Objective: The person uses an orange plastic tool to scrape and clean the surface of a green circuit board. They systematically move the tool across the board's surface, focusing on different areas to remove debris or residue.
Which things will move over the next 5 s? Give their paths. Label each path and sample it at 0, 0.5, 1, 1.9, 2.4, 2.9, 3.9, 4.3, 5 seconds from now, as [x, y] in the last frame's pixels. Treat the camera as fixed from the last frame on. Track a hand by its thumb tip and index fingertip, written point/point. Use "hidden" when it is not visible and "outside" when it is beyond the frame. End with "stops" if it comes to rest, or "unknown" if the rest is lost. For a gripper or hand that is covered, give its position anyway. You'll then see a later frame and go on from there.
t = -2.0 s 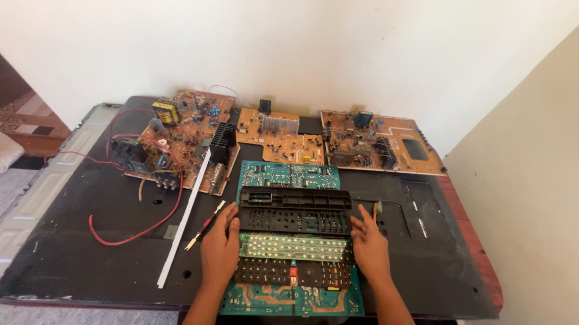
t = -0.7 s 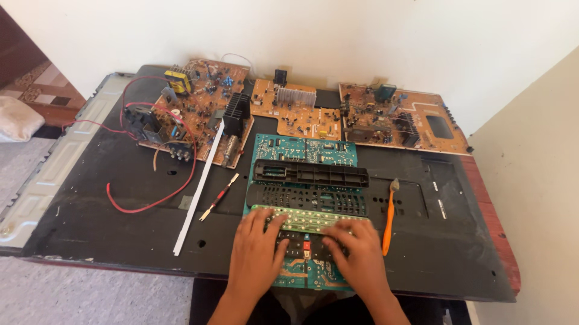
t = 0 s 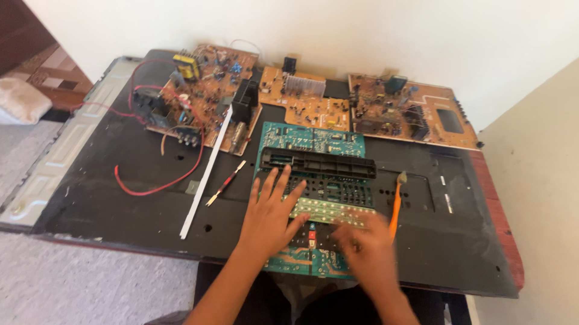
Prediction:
orange toothbrush: [396, 208] [390, 203] [311, 203] [283, 238] [296, 247] [301, 242] [308, 241] [294, 241] [316, 240]
left hand: [308, 213]/[302, 182] [305, 207]/[298, 180] [303, 209]/[293, 177] [278, 248]/[270, 220] [278, 246]/[270, 211] [277, 244]/[271, 220] stops
right hand: [340, 236]/[339, 230] [388, 217]/[390, 203] [329, 223]/[332, 206] [323, 242]/[312, 227] [319, 243]/[314, 233] [323, 237]/[318, 227] [328, 237]/[322, 230] [312, 237]/[306, 230] [333, 235]/[327, 227]

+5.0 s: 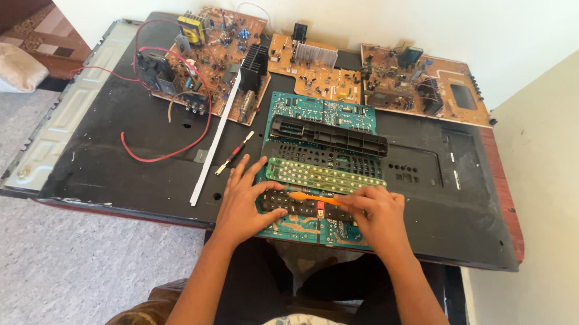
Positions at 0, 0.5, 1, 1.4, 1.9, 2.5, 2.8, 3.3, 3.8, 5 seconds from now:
orange toothbrush: [334, 201] [327, 199] [332, 204] [311, 207] [303, 206] [312, 202] [317, 203] [323, 203] [346, 206] [324, 206]
right hand: [342, 205]/[336, 198] [336, 204]/[331, 196] [340, 208]/[333, 200] [322, 212]/[315, 204] [313, 211]/[306, 204] [319, 207]/[312, 201] [324, 206]/[318, 199] [331, 209]/[326, 200] [356, 210]/[348, 201] [332, 212]/[326, 204]

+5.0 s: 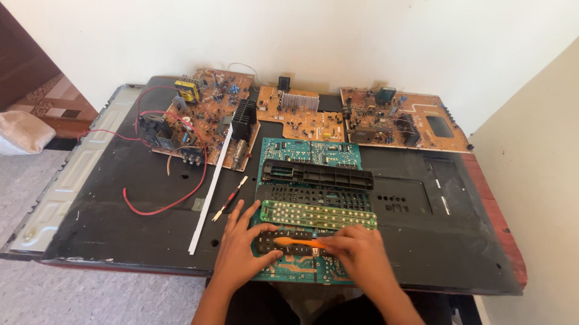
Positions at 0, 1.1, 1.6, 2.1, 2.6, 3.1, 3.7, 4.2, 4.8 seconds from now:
orange toothbrush: [319, 244] [345, 247] [352, 246] [306, 254] [298, 259] [300, 261] [307, 264] [311, 261] [330, 250]
left hand: [279, 259]/[275, 229] [279, 256]/[276, 228] [279, 255]/[275, 228] [287, 257]/[281, 224] [292, 256]/[288, 225] stops
right hand: [328, 250]/[321, 242] [350, 251]/[344, 242] [359, 250]/[352, 240] [318, 279]/[309, 256] [309, 288]/[300, 263] [311, 285]/[302, 264] [322, 287]/[308, 264] [325, 283]/[310, 260] [346, 262]/[333, 247]

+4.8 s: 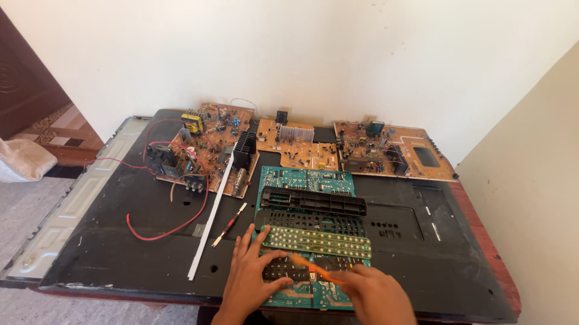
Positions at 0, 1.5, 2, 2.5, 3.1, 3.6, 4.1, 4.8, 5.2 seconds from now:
orange toothbrush: [328, 276] [346, 273] [362, 280] [367, 276] [373, 284] [341, 275] [323, 270] [307, 270] [311, 276]
right hand: [345, 289]/[331, 273] [359, 282]/[348, 267] [375, 289]/[365, 275] [383, 285]/[370, 271] [392, 297]/[378, 280] [361, 287]/[348, 270] [340, 273]/[324, 265] [320, 276]/[308, 270] [328, 281]/[315, 278]

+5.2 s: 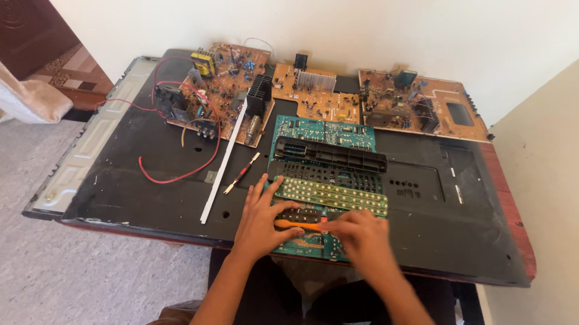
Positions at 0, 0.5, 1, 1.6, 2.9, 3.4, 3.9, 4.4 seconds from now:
orange toothbrush: [319, 227] [335, 221] [333, 221] [323, 223] [348, 226] [339, 225] stops
right hand: [337, 233]/[324, 228] [353, 227]/[339, 220] [348, 226]/[335, 221] [336, 228]/[325, 222] [368, 232]/[352, 222] [354, 229]/[343, 224] [350, 230]/[339, 224] [352, 233]/[337, 224]

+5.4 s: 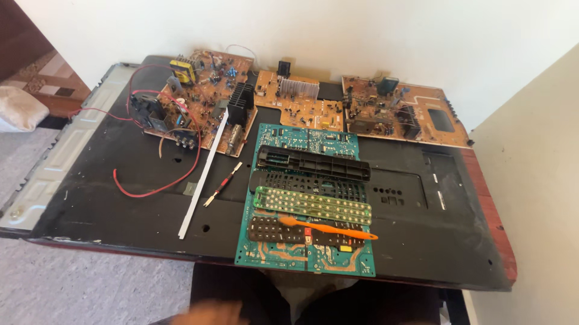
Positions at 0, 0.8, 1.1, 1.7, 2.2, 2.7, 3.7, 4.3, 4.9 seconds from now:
orange toothbrush: [327, 228] [327, 228] [327, 228] [323, 223] [333, 232] [334, 243] [329, 244] [344, 255] [368, 218]
left hand: [246, 313]/[245, 268] [237, 309]/[236, 285] [257, 271]/[256, 256] [295, 228]/[291, 203] [310, 228]/[307, 200] [317, 235]/[311, 207] [316, 242]/[308, 216] [313, 244]/[306, 219] [319, 239]/[311, 217]
right hand: [383, 272]/[379, 254] [419, 321]/[414, 305] [401, 297]/[398, 285] [313, 228]/[312, 217] [339, 243]/[333, 218] [345, 260]/[334, 234] [346, 262]/[335, 238] [363, 271]/[347, 247] [383, 222]/[367, 213]

